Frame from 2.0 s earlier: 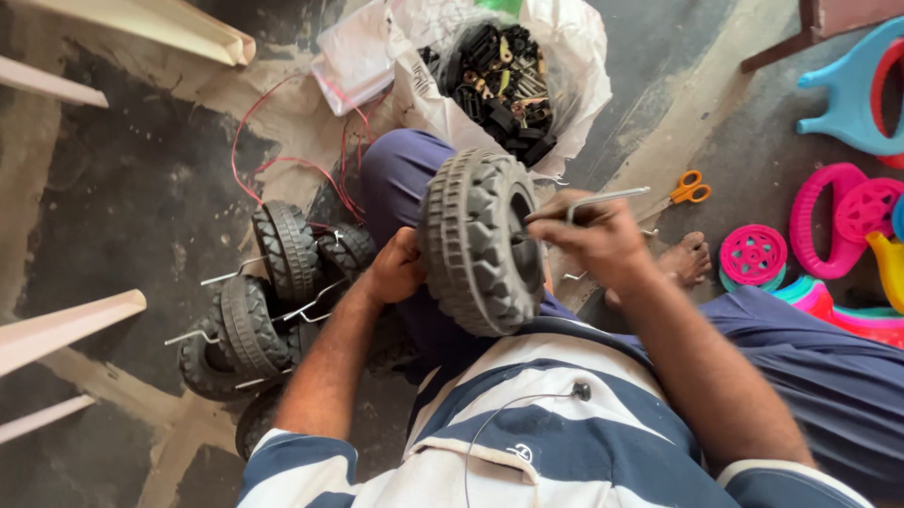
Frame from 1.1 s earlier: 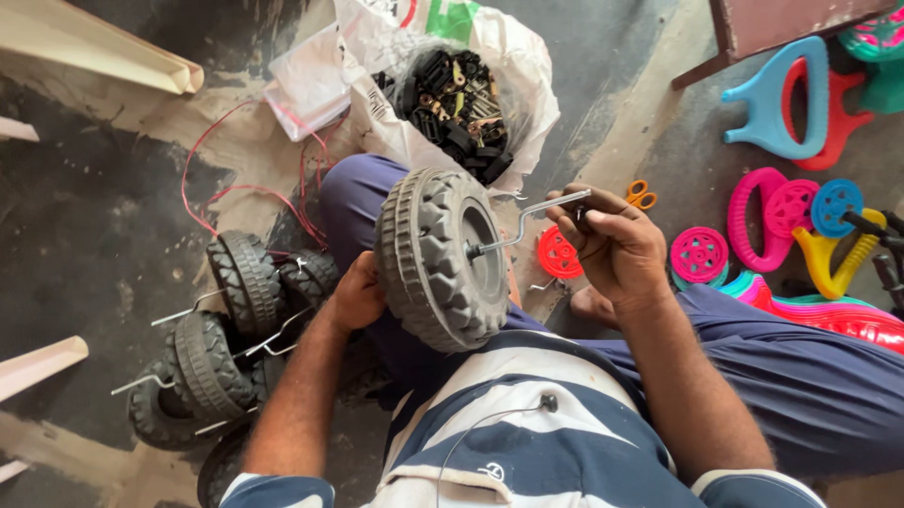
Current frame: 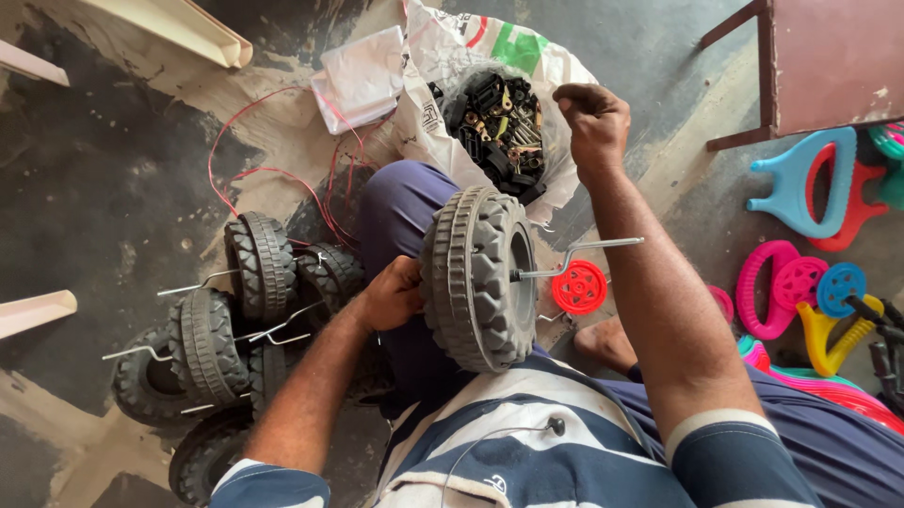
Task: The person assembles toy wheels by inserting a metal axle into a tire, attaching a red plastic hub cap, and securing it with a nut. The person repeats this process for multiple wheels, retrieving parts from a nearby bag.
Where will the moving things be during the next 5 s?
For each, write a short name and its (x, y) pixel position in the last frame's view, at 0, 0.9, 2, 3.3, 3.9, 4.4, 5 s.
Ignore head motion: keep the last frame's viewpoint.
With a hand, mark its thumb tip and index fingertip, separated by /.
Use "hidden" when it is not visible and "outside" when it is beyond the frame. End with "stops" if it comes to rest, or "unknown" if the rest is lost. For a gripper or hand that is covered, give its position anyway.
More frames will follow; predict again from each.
grey treaded toy tire: (477, 279) (477, 282) (479, 265) (481, 271) (456, 270) (468, 268) (474, 279)
bent metal axle: (568, 260) (566, 265) (570, 248) (573, 255) (546, 254) (560, 246) (561, 256)
red plastic hub cap: (578, 286) (578, 286) (578, 286) (578, 286) (578, 286) (567, 242) (686, 220)
small black bushing: (514, 275) (513, 279) (516, 263) (520, 269) (493, 271) (510, 264) (511, 273)
left hand: (433, 293)/(450, 295) (431, 298)/(450, 297) (432, 288)/(453, 284) (426, 291)/(451, 287) (406, 292)/(434, 283) (412, 293)/(432, 285) (427, 296)/(446, 295)
right hand: (561, 99)/(558, 88) (637, 178)/(631, 175) (547, 290)/(551, 246) (665, 245)/(664, 232) (564, 271)/(581, 241) (573, 265)/(575, 242) (650, 260)/(647, 245)

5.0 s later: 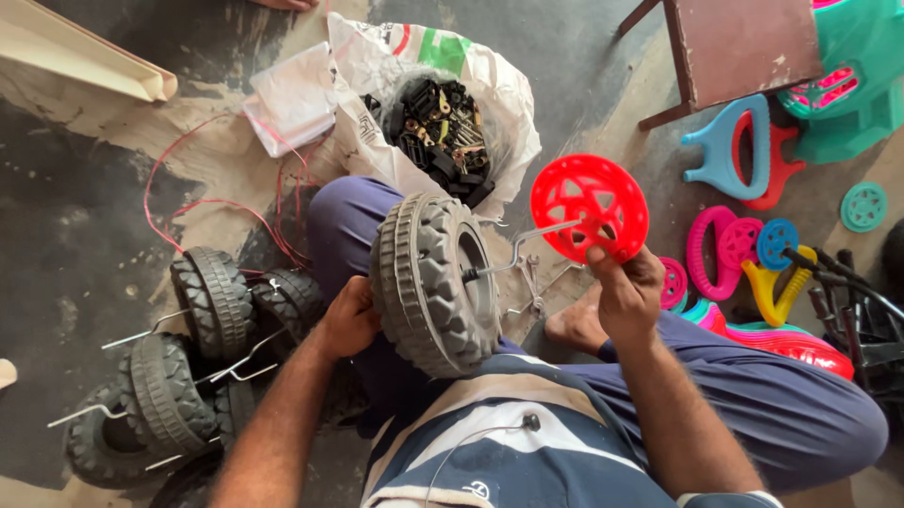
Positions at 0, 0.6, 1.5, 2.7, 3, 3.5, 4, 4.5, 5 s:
grey treaded toy tire: (434, 285) (434, 272) (424, 265) (430, 260) (438, 261) (440, 261) (436, 249) (431, 263) (438, 286)
bent metal axle: (516, 253) (516, 241) (511, 227) (520, 229) (524, 229) (526, 228) (519, 219) (511, 231) (521, 256)
red plastic hub cap: (589, 210) (581, 217) (484, 254) (454, 257) (440, 262) (491, 261) (503, 251) (463, 258) (473, 269)
left hand: (388, 308)/(407, 305) (385, 303)/(402, 302) (372, 294)/(397, 285) (379, 287)/(400, 284) (391, 289)/(410, 284) (386, 288)/(405, 287) (387, 282)/(404, 278) (373, 296)/(399, 284) (386, 312)/(405, 307)
right hand: (594, 247)/(590, 233) (573, 245)/(584, 221) (516, 284)/(489, 234) (485, 271)/(483, 243) (487, 267)/(486, 245) (488, 263)/(489, 245) (489, 258)/(486, 236) (558, 213)/(553, 211) (517, 209)/(514, 198)

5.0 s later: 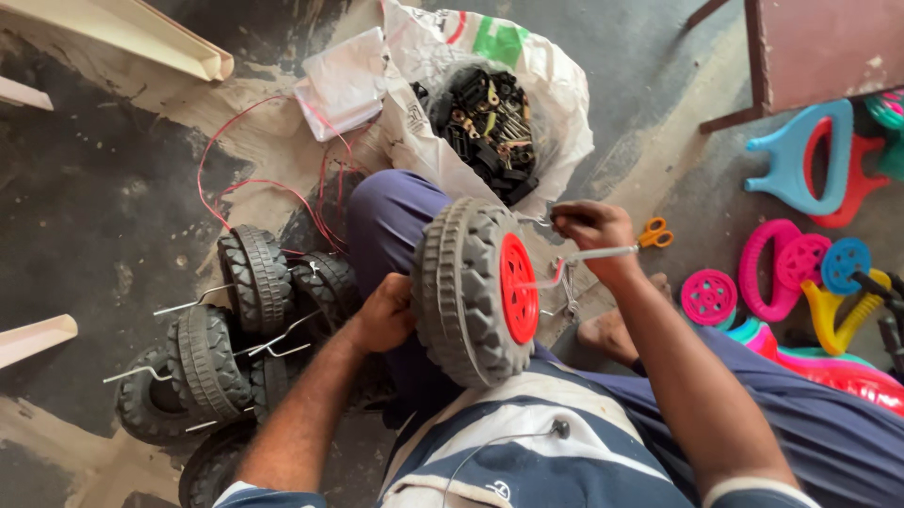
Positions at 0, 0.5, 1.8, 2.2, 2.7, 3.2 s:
small black nut: hidden hidden hidden hidden (502, 145) (552, 165)
left hand: (420, 314)/(439, 310) (425, 302)/(435, 298) (417, 298)/(426, 296) (416, 297)/(422, 299) (418, 297)/(428, 297) (430, 305)/(442, 301)
right hand: (560, 220)/(557, 209) (532, 142)/(533, 136) (488, 140)/(489, 136) (496, 148)/(493, 142) (501, 145)/(500, 121) (565, 167)/(558, 156)

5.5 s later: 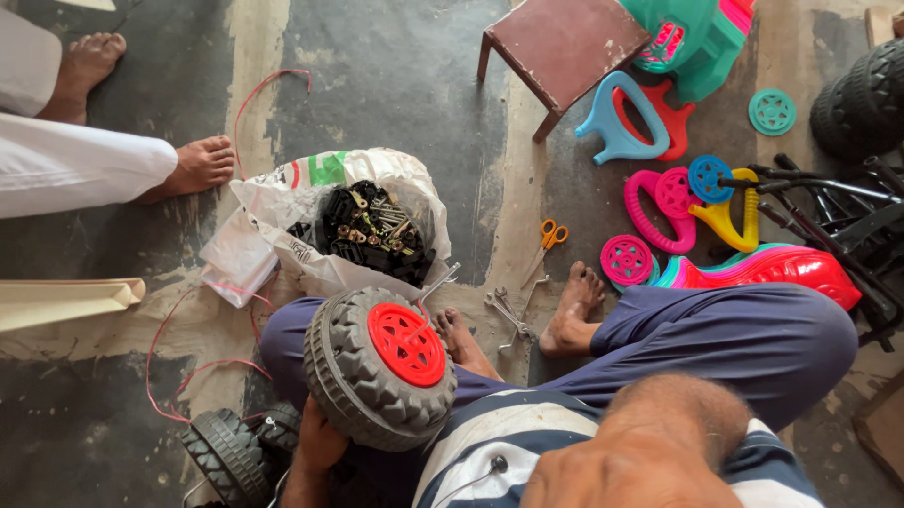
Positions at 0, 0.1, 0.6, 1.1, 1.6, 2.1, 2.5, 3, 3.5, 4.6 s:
grey treaded toy tire: (379, 370) (378, 368) (377, 364) (360, 358) (322, 384) (382, 389) (380, 373) (385, 363) (379, 364) (375, 382)
bent metal axle: (425, 298) (424, 296) (422, 295) (405, 288) (370, 300) (427, 325) (427, 312) (445, 310) (441, 309) (435, 321)
red plastic hub cap: (407, 343) (405, 342) (404, 339) (390, 333) (354, 355) (409, 363) (408, 347) (420, 342) (414, 342) (408, 355)
small black nut: hidden hidden hidden hidden hidden (470, 284) (457, 292) (433, 304) (422, 335) (416, 349)
left hand: (351, 402)/(351, 374) (350, 401)/(352, 373) (349, 400)/(350, 373) (344, 400)/(326, 367) (323, 436)/(297, 399) (341, 420)/(360, 402) (343, 402)/(360, 390) (348, 405)/(362, 390) (344, 403)/(357, 393) (347, 412)/(355, 405)

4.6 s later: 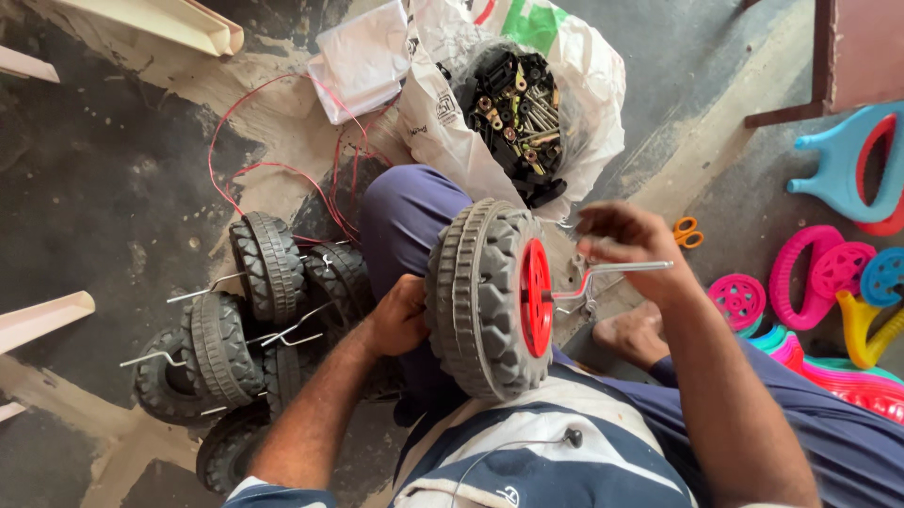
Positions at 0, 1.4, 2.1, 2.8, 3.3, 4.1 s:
white plastic bag of parts: (511, 110) (511, 110) (499, 118) (491, 121) (488, 117) (510, 112)
right hand: (583, 247)/(579, 216) (581, 162)/(575, 141) (542, 161)/(547, 149) (549, 166)/(552, 160) (554, 169)/(547, 154) (606, 5)/(597, 23)

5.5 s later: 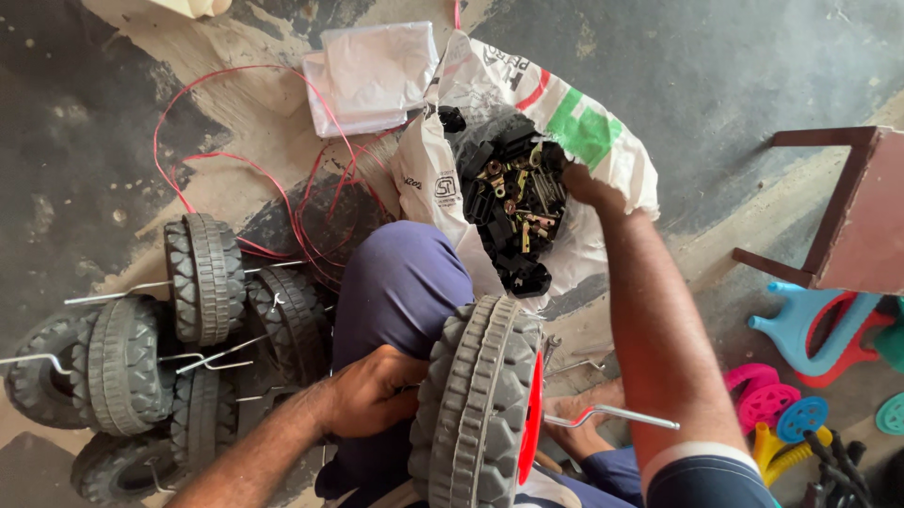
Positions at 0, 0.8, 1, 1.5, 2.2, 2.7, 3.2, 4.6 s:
grey treaded toy tire: (476, 405) (474, 401) (476, 401) (479, 401) (476, 407) (484, 411) (484, 405) outside
bent metal axle: (586, 415) (583, 409) (583, 409) (586, 408) (585, 414) (588, 422) (594, 410) outside
red plastic hub cap: (531, 418) (528, 412) (531, 412) (533, 410) (532, 417) (536, 422) (541, 410) outside
left hand: (419, 402)/(439, 396) (418, 393)/(441, 389) (417, 391)/(441, 388) (417, 391)/(446, 385) (423, 397)/(450, 388) (426, 397)/(439, 395) (423, 396)/(445, 392) (435, 414)/(444, 391)
right hand: (568, 171)/(573, 159) (555, 177)/(556, 140) (561, 179)/(569, 120) (569, 169)/(576, 141) (566, 169)/(576, 133) (561, 188)/(579, 166) (555, 212)/(561, 197) (522, 428)/(523, 413)

